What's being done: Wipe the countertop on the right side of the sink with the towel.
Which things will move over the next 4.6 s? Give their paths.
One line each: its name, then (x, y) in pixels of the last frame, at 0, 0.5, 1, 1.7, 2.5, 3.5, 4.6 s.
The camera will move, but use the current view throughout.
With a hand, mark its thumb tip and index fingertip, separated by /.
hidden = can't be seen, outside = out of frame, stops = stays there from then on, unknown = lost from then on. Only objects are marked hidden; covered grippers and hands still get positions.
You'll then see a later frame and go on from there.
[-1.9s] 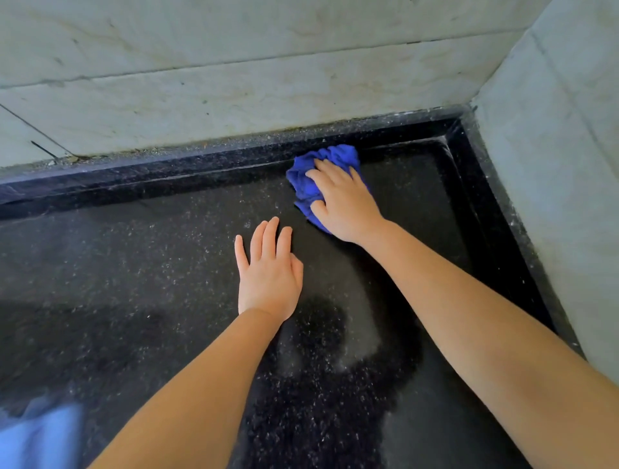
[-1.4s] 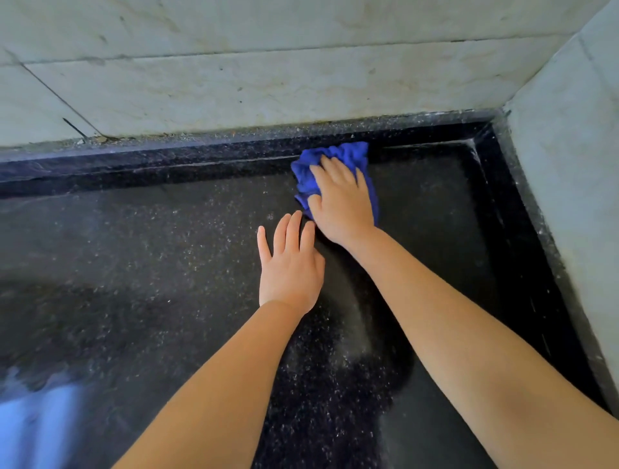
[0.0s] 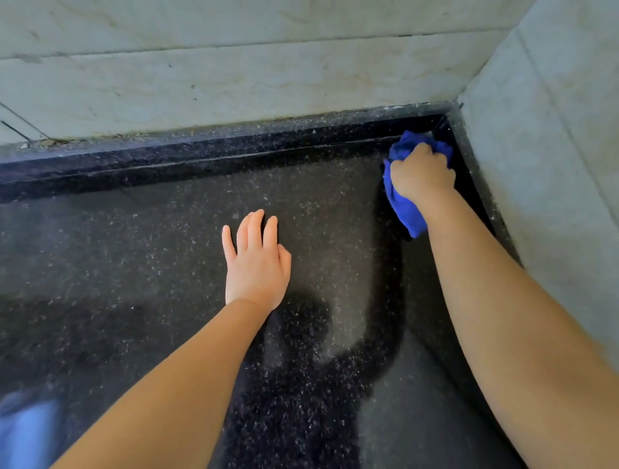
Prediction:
blue towel: (411, 172) (404, 164) (338, 351) (263, 361) (278, 175) outside (416, 457)
left hand: (277, 244)/(268, 219) (277, 241)/(268, 216) (274, 247)/(272, 221) (192, 286)/(179, 256) (191, 282)/(168, 247) (176, 365)/(183, 331) outside/(177, 458)
right hand: (399, 161)/(421, 150) (389, 147)/(417, 145) (312, 394)/(315, 355) (250, 406)/(233, 371) (275, 187)/(269, 163) outside outside/(383, 422)

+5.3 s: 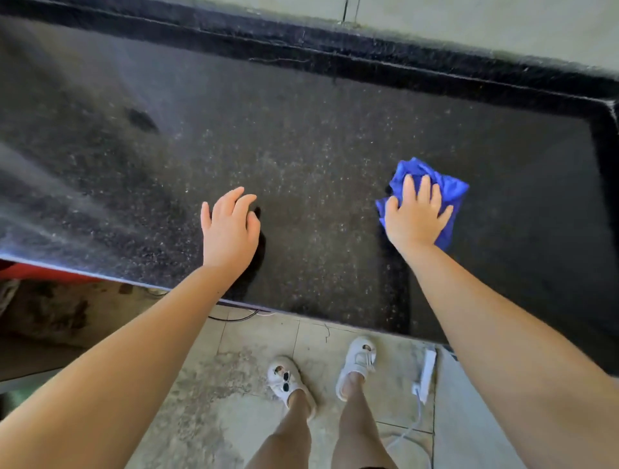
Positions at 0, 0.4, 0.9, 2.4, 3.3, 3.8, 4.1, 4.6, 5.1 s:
blue towel: (424, 195) (356, 194) (348, 184) (272, 92) (204, 257) (239, 174) (179, 149) (179, 115) (135, 172)
left hand: (247, 211)/(250, 195) (264, 156)/(264, 143) (269, 159)/(266, 141) (197, 146)/(190, 127) (110, 213)/(121, 200) (48, 200)/(55, 188) (39, 191)/(44, 180) (28, 191)/(28, 179) outside
right hand: (392, 200)/(405, 179) (356, 221)/(345, 202) (361, 204)/(337, 193) (261, 108)/(254, 99) (191, 294)/(175, 272) (230, 196)/(230, 179) (160, 166)/(163, 146) (165, 131)/(170, 115) (147, 193)/(128, 186)

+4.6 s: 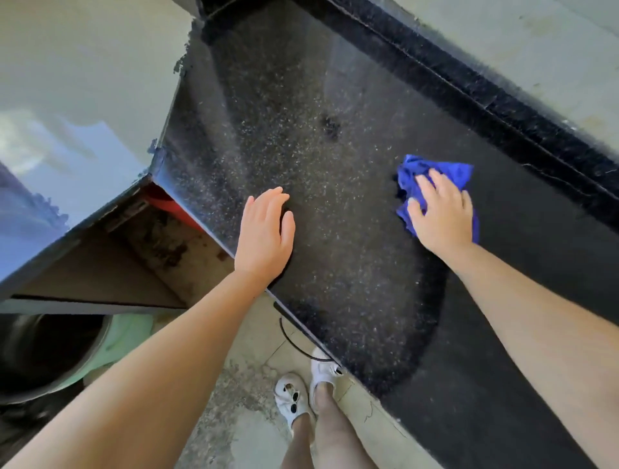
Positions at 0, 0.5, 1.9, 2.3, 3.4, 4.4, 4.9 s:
blue towel: (435, 191) (368, 228) (327, 126) (264, 141) (285, 5) (224, 131) (242, 216)
left hand: (286, 209)/(285, 193) (271, 169)/(269, 149) (245, 94)/(250, 79) (233, 65)/(237, 55) (233, 60)/(235, 38) (174, 192)/(185, 169) (159, 179)/(157, 165)
right hand: (413, 201)/(419, 182) (371, 256)/(351, 235) (330, 150)/(318, 135) (256, 169)/(241, 148) (269, 12)/outside (225, 156)/(212, 144) (229, 252)/(217, 227)

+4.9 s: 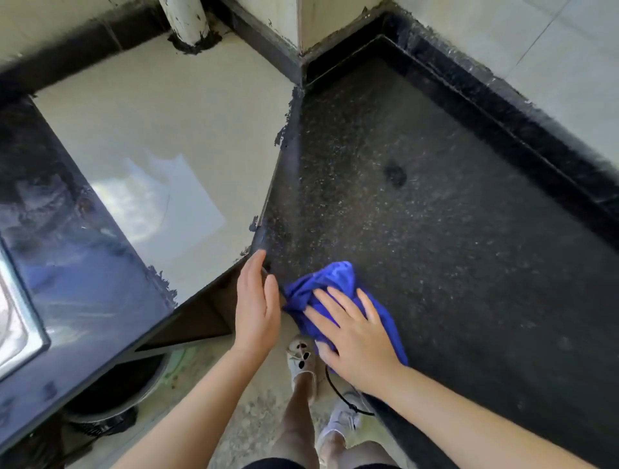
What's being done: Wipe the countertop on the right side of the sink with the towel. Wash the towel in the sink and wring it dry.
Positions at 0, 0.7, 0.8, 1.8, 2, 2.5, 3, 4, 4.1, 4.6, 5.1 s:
blue towel: (337, 305) (370, 223) (348, 271) (494, 227) (395, 368) (533, 350) (390, 347) outside outside outside outside
left hand: (270, 273)/(263, 249) (302, 234)/(298, 215) (301, 235)/(296, 216) (311, 254)/(309, 237) (324, 308)/(321, 289) (343, 333)/(339, 307) (268, 369)/(268, 335) outside outside outside outside
right hand: (324, 344)/(310, 312) (345, 240)/(346, 215) (326, 303)/(315, 274) (467, 232)/(478, 213) (380, 403)/(370, 362) (500, 357)/(506, 330) (401, 338)/(395, 318) outside outside outside outside

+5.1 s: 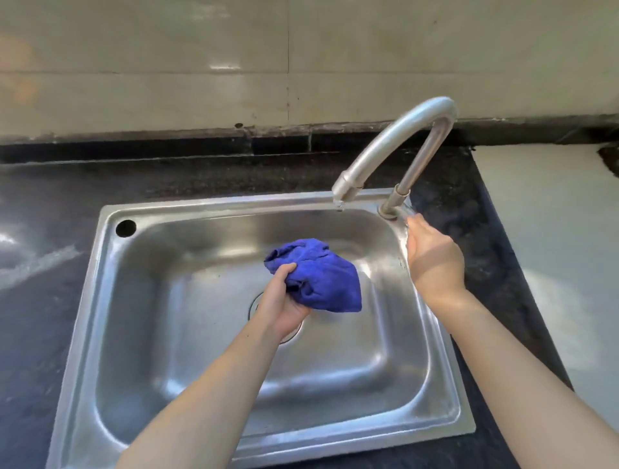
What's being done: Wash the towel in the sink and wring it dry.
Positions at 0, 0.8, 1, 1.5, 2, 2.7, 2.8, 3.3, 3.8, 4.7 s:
blue towel: (319, 277) (298, 286) (301, 275) (317, 291) (313, 302) (321, 287) (316, 283) (303, 287) (306, 290) (313, 290)
left hand: (299, 267)/(315, 261) (290, 270)/(308, 271) (283, 275)/(298, 280) (289, 262)/(308, 270) (320, 268)/(319, 278) (291, 253)/(303, 258) (301, 266)/(319, 276) (285, 258)/(295, 271) (303, 260)/(315, 269) (313, 265)/(316, 272)
right hand: (417, 228)/(411, 218) (287, 322)/(297, 273) (321, 267)/(310, 262) (333, 255)/(333, 263) (313, 243)/(314, 261) (322, 259)/(315, 259) (328, 260)/(315, 258) (318, 255)/(320, 269) (310, 243)/(309, 264) (327, 252)/(323, 270)

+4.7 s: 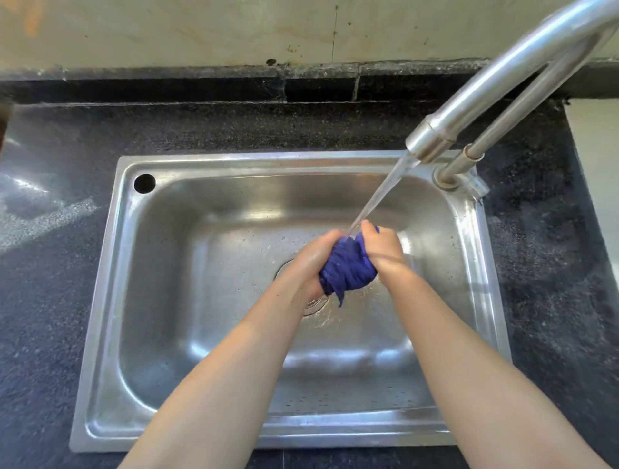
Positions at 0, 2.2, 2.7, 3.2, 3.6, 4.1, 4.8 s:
blue towel: (347, 265) (327, 296) (335, 286) (340, 272) (345, 267) (329, 258) (351, 285)
right hand: (365, 223)/(359, 243) (332, 226)/(330, 248) (348, 225)/(345, 252) (330, 254)/(335, 257) (369, 222)/(359, 221) (317, 239)/(324, 251) (358, 233)/(356, 248)

